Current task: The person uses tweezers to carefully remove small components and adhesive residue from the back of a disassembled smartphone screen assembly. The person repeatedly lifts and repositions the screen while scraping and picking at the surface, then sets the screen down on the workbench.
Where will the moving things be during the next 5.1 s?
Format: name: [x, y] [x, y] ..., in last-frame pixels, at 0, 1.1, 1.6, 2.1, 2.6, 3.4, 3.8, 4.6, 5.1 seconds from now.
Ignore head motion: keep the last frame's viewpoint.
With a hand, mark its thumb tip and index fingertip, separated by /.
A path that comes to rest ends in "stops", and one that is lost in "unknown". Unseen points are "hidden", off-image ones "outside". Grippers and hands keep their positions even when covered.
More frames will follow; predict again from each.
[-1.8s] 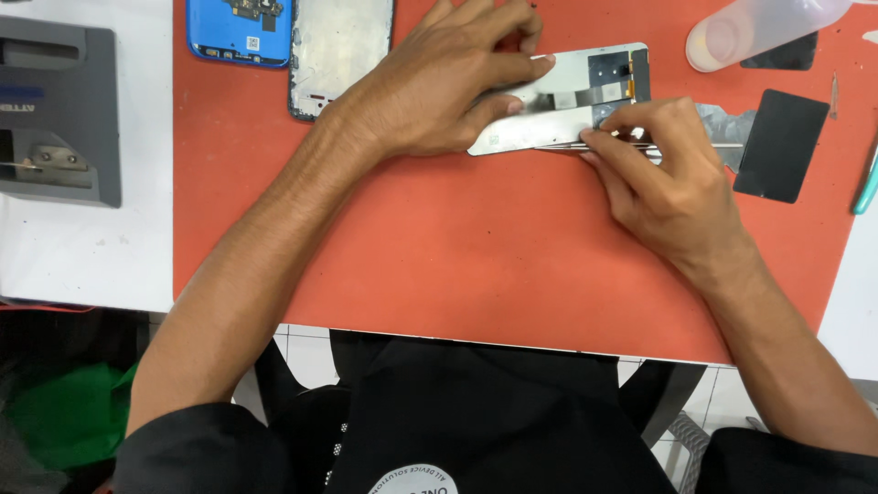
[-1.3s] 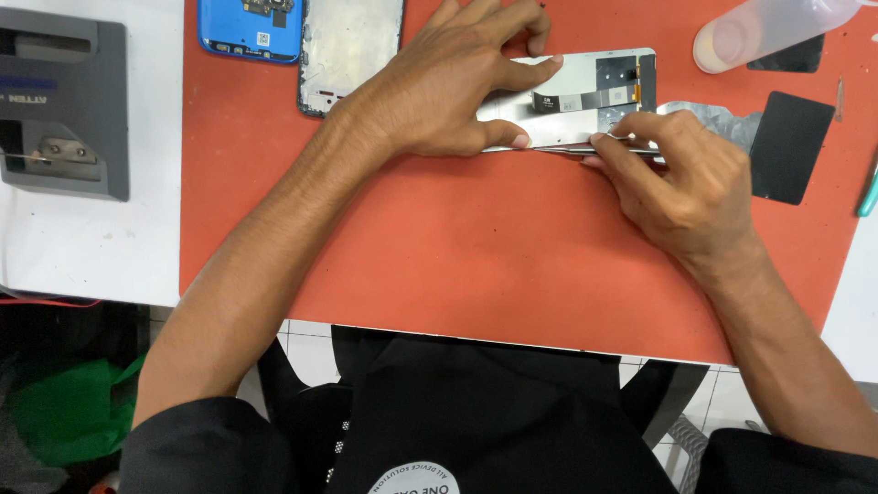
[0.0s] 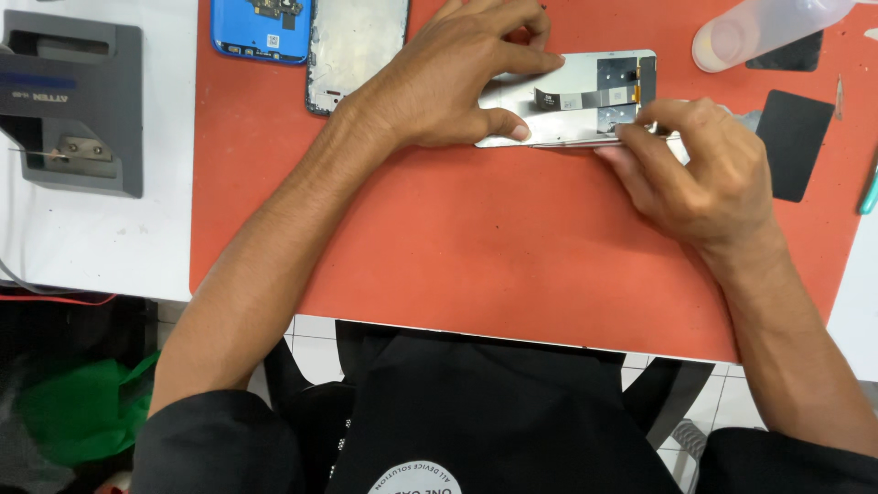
metal tweezers: [631, 139] [629, 145] [628, 148] [603, 165] [591, 174] [590, 160] [590, 157] [600, 156] [599, 146]
left hand: [521, 143]/[559, 79] [514, 139]/[536, 69] [514, 137]/[532, 81] [506, 143]/[538, 68] [503, 141]/[537, 68] [506, 140]/[541, 66] [503, 142]/[542, 66] [494, 143]/[540, 67] [494, 143]/[540, 66]
right hand: [602, 139]/[627, 124] [587, 147]/[611, 133] [630, 135]/[620, 147] [555, 144]/[541, 132] [555, 149]/[536, 137] [562, 153]/[527, 138] [542, 153]/[556, 139] [594, 134]/[586, 148] [571, 142]/[590, 128]

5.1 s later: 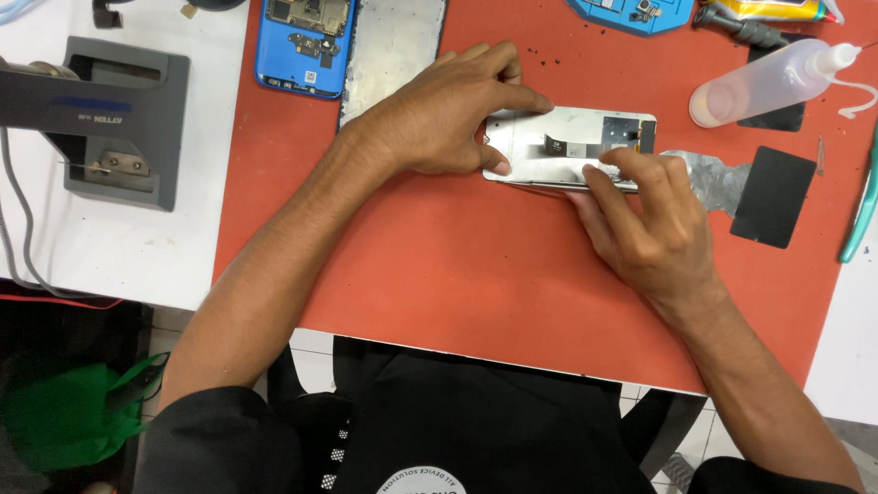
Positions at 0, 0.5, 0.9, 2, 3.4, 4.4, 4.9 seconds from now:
metal tweezers: [602, 188] [602, 200] [594, 196] [589, 206] stops
right hand: [577, 182]/[595, 171] [555, 194]/[579, 180] [579, 189]/[583, 178] [558, 196]/[563, 185] [577, 193]/[551, 191] [546, 194]/[556, 199] [561, 191]/[570, 194]

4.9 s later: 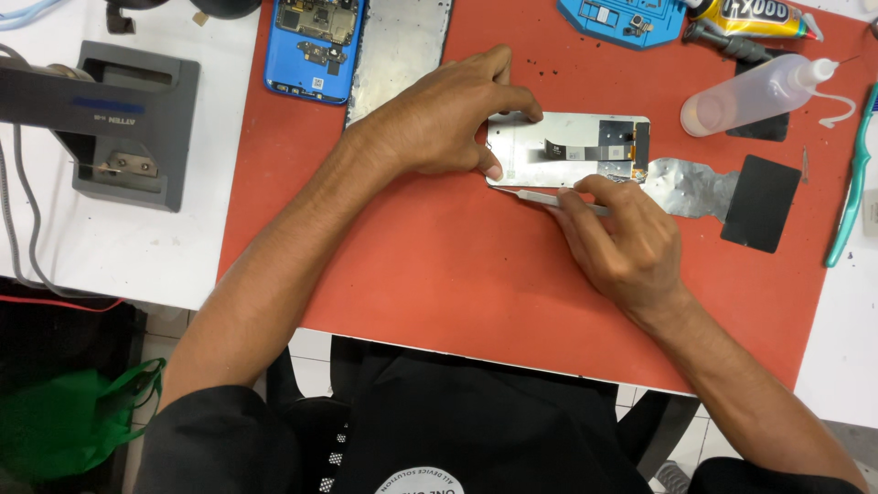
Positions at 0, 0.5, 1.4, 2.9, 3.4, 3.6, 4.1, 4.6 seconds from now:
silver-backed phone screen assembly: [568, 151] [567, 150] [568, 150] [575, 149] [581, 148] [578, 148] [583, 142] [589, 152]
metal tweezers: [583, 206] [585, 200] [636, 209] [659, 202] [693, 167] [685, 177] [664, 201] [671, 211]
left hand: [495, 179]/[534, 119] [496, 181]/[535, 118] [553, 180]/[541, 188] [568, 164]/[554, 163] [516, 61]/[539, 31] [530, 139]/[526, 113] [511, 198]/[538, 140] [514, 188]/[544, 163]
right hand: [560, 194]/[569, 196] [556, 199]/[578, 183] [611, 196]/[599, 155] [598, 191]/[610, 191] [664, 146]/[644, 116] [625, 161]/[618, 149] [616, 175]/[596, 168] [626, 199]/[606, 175]

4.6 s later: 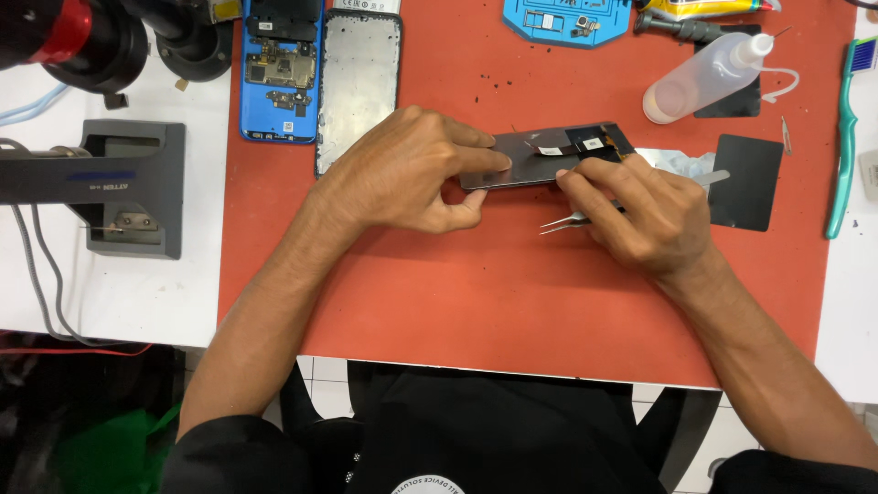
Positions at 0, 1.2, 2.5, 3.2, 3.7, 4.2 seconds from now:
silver-backed phone screen assembly: [545, 156] [569, 161] stops
metal tweezers: [634, 204] [629, 183] [630, 198] [633, 199] [623, 192] [622, 193]
left hand: [478, 201]/[504, 172] [522, 168]/[539, 160] [528, 175]/[541, 167] [529, 174]/[544, 169] [530, 176]/[543, 172] [540, 183]/[548, 172]
right hand: [586, 198]/[568, 176] [609, 170]/[576, 171] [565, 194]/[559, 179] [568, 192]/[562, 180] [606, 180]/[557, 184] [588, 178]/[559, 190]

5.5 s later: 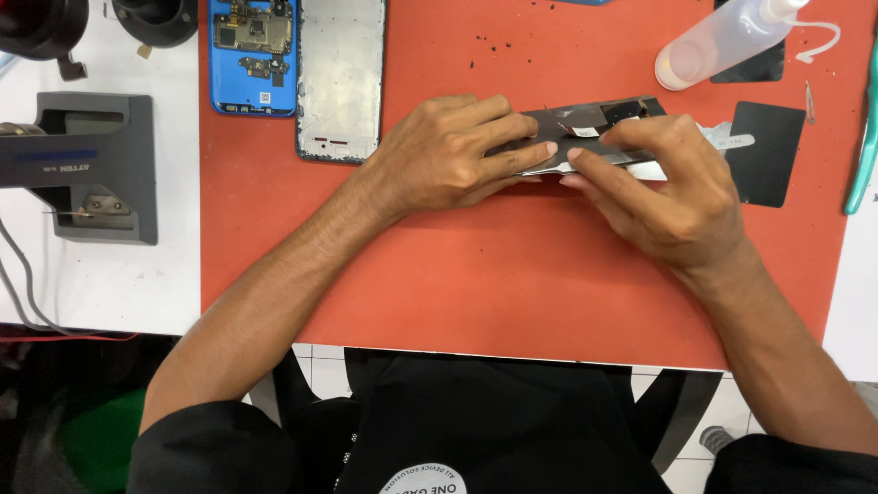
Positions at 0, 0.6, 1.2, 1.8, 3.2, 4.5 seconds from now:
silver-backed phone screen assembly: [568, 139] [567, 137] [565, 137] [565, 137] [563, 140] [567, 157]
metal tweezers: [634, 156] [626, 156] [626, 159] [624, 156] [618, 156] [641, 176]
left hand: [534, 151]/[547, 147] [527, 145]/[542, 142] [527, 146]/[540, 146] [532, 148]/[542, 144] [535, 176]/[542, 146] [525, 191]/[539, 169]
right hand: [573, 166]/[576, 148] [591, 162]/[606, 138] [606, 133]/[602, 145] [594, 159]/[615, 128] [591, 167]/[608, 127] [626, 134]/[623, 142]

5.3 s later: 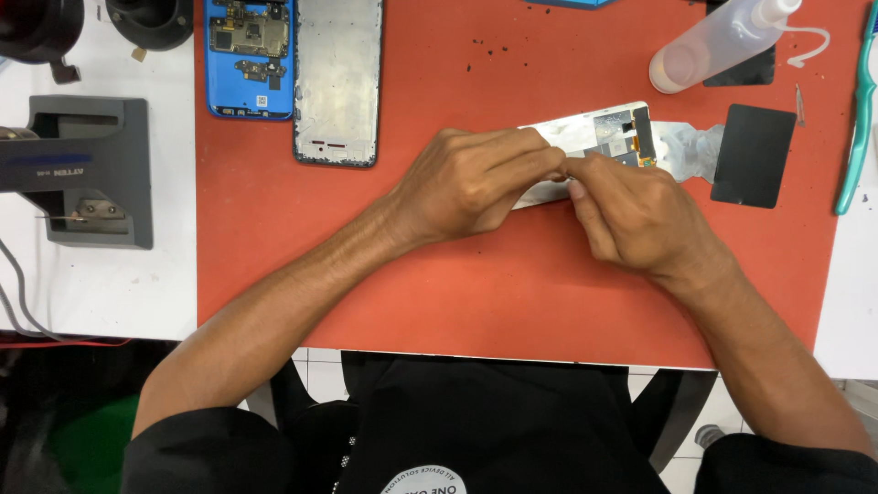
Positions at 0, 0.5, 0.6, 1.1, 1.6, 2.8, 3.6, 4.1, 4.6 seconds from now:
metal tweezers: hidden hidden hidden hidden [689, 173] [661, 194] [655, 190] [654, 189] [657, 183]
left hand: [548, 166]/[567, 164] [505, 82]/[478, 102] [546, 153]/[548, 124] [489, 73]/[482, 89] [526, 147]/[513, 124] [546, 161]/[567, 141] [549, 163]/[558, 144] [552, 170]/[559, 148] [546, 171]/[574, 154]
right hand: [575, 177]/[560, 173] [593, 159]/[585, 149] [587, 162]/[576, 151] [587, 155]/[581, 139] [583, 187]/[594, 182] [601, 168]/[592, 180] [593, 177]/[597, 174] [590, 174]/[600, 173] [601, 168]/[608, 164]

